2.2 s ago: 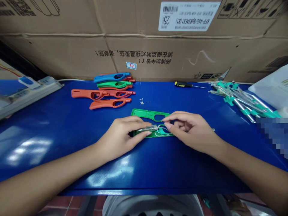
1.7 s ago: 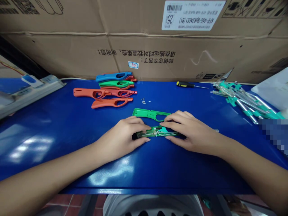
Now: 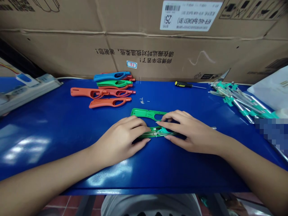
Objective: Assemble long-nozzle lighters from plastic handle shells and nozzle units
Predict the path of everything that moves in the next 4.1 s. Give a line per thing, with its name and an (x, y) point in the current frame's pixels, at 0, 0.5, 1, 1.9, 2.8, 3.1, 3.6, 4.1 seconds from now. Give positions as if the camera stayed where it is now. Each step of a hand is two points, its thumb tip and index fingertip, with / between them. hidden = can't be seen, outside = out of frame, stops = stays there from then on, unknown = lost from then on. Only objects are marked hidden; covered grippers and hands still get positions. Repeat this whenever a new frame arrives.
left hand: (149, 139)/(152, 133) (148, 137)/(151, 134) (147, 137)/(157, 131) (146, 139)/(161, 135) (146, 138)/(159, 136) (146, 138)/(160, 135) (147, 138)/(160, 134) (146, 137)/(150, 130)
right hand: (168, 137)/(157, 126) (170, 146)/(155, 134) (171, 133)/(161, 127) (173, 133)/(163, 127) (172, 134)/(165, 130) (169, 134)/(166, 132) (167, 131)/(167, 131) (175, 116)/(172, 116)

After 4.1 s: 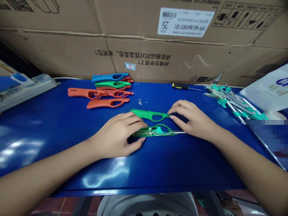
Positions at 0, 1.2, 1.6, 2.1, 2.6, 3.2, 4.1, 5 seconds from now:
green handle shell, base half: (153, 131) (153, 131) (154, 131) (156, 132) (156, 133) (156, 133) (158, 135) (158, 136)
green handle shell, cover half: (149, 115) (149, 115) (150, 115) (153, 119) (155, 117) (154, 122) (159, 131) (159, 131)
long metal nozzle unit with teal trigger: (159, 130) (161, 129) (162, 129) (164, 131) (164, 132) (164, 132) (166, 129) (166, 130)
left hand: (144, 137)/(148, 130) (144, 134)/(147, 131) (143, 134)/(146, 130) (142, 134)/(146, 132) (138, 120)/(141, 119) (140, 116)/(140, 116) (146, 137)/(151, 128) (146, 137)/(151, 129)
right hand: (172, 117)/(169, 117) (173, 132)/(177, 132) (172, 121)/(165, 119) (172, 121)/(163, 118) (174, 120)/(167, 117) (170, 126)/(161, 113) (165, 138)/(162, 128) (166, 139)/(162, 130)

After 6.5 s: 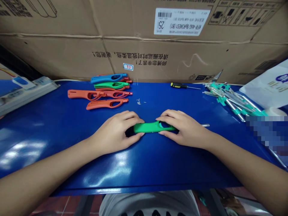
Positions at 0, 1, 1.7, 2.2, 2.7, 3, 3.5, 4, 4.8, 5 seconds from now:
green handle shell, base half: (154, 131) (154, 132) (154, 132) (154, 132) (152, 131) (152, 132) (151, 125) (151, 131) (149, 130) (148, 129)
green handle shell, cover half: (154, 127) (154, 128) (154, 128) (154, 128) (152, 127) (152, 129) (151, 123) (151, 128) (149, 127) (148, 126)
long metal nozzle unit with teal trigger: (161, 125) (161, 126) (161, 126) (160, 126) (203, 125) (205, 125) (207, 118) (210, 127) hidden hidden
left hand: (142, 133)/(146, 125) (142, 134)/(146, 126) (143, 135)/(144, 128) (144, 135)/(143, 128) (144, 134)/(145, 127) (146, 136)/(147, 131) (143, 130)/(142, 129) (146, 122)/(146, 133) (145, 138)/(150, 131) (144, 136)/(148, 129)
right hand: (160, 133)/(155, 122) (160, 133)/(154, 123) (159, 131)/(153, 123) (159, 132)/(153, 123) (161, 133)/(156, 126) (159, 134)/(159, 131) (165, 126)/(164, 124) (162, 136)/(156, 124) (167, 131)/(166, 128) (166, 130)/(166, 128)

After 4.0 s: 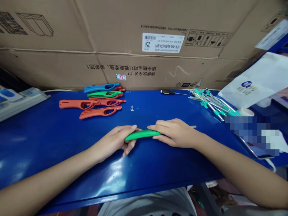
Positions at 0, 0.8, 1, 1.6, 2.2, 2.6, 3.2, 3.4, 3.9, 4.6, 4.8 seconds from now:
green handle shell, base half: (144, 135) (142, 134) (142, 133) (136, 122) (141, 133) (139, 137) (146, 127) (146, 128) (144, 133) (148, 136) (148, 136)
green handle shell, cover half: (144, 133) (142, 132) (142, 131) (136, 121) (141, 131) (139, 134) (146, 124) (146, 126) (144, 130) (148, 134) (148, 134)
long metal nozzle unit with teal trigger: (193, 127) hidden hidden (158, 115) (158, 127) (157, 132) (165, 120) (164, 121) (166, 125) (168, 128) (168, 127)
black and yellow screwdriver: (171, 92) (171, 92) (171, 92) (171, 92) (171, 92) (171, 92) (171, 92) (171, 92) (169, 93) (154, 93) (153, 94)
left hand: (139, 127)/(139, 138) (139, 142)/(143, 135) (138, 140)/(142, 134) (133, 128)/(134, 124) (136, 136)/(140, 127) (142, 141)/(138, 145) (136, 134)/(137, 124) (134, 134)/(136, 126) (133, 137)/(137, 129) (136, 143)/(139, 135) (136, 142)/(139, 134)
right hand: (154, 139)/(148, 129) (159, 134)/(158, 132) (158, 133)/(159, 131) (167, 115)/(164, 107) (158, 129)/(160, 128) (156, 135)/(162, 135) (163, 122)/(167, 123) (164, 124)/(165, 123) (166, 98)/(165, 92) (153, 83)/(159, 85) (152, 86)/(158, 88)

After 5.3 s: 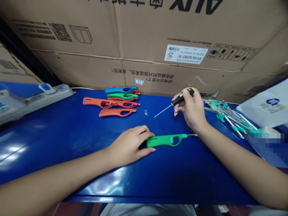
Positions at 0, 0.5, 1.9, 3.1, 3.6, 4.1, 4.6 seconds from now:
long metal nozzle unit with teal trigger: (186, 136) (176, 142) (175, 142) (185, 138) (185, 138) (184, 138) hidden
black and yellow screwdriver: (177, 100) (179, 116) (179, 120) (178, 130) (180, 131) (177, 131) (176, 132)
small silver screw: (155, 117) (156, 137) (155, 142) (153, 145) stops
left hand: (154, 150)/(156, 138) (158, 144)/(158, 133) (158, 144)/(157, 144) (154, 150)/(158, 143) (153, 149)/(152, 147) (153, 154)/(153, 143) (155, 153)/(153, 143)
right hand: (182, 89)/(184, 93) (184, 103)/(183, 107) (185, 107)/(185, 109) (185, 129)/(186, 117) (189, 128)/(190, 116) (183, 129)/(184, 118) (182, 133)/(184, 121)

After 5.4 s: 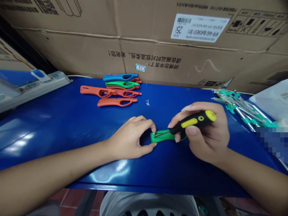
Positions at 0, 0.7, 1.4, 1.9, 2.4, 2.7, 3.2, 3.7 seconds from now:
black and yellow screwdriver: (184, 124) (164, 115) (165, 120) (164, 117) (161, 125) (160, 120) (166, 125) (167, 115)
right hand: (185, 130)/(191, 112) (159, 123)/(155, 108) (157, 126)/(156, 111) (167, 119)/(150, 99) (164, 125)/(153, 112) (168, 125)/(147, 112) (165, 132)/(151, 116) (167, 123)/(154, 105)

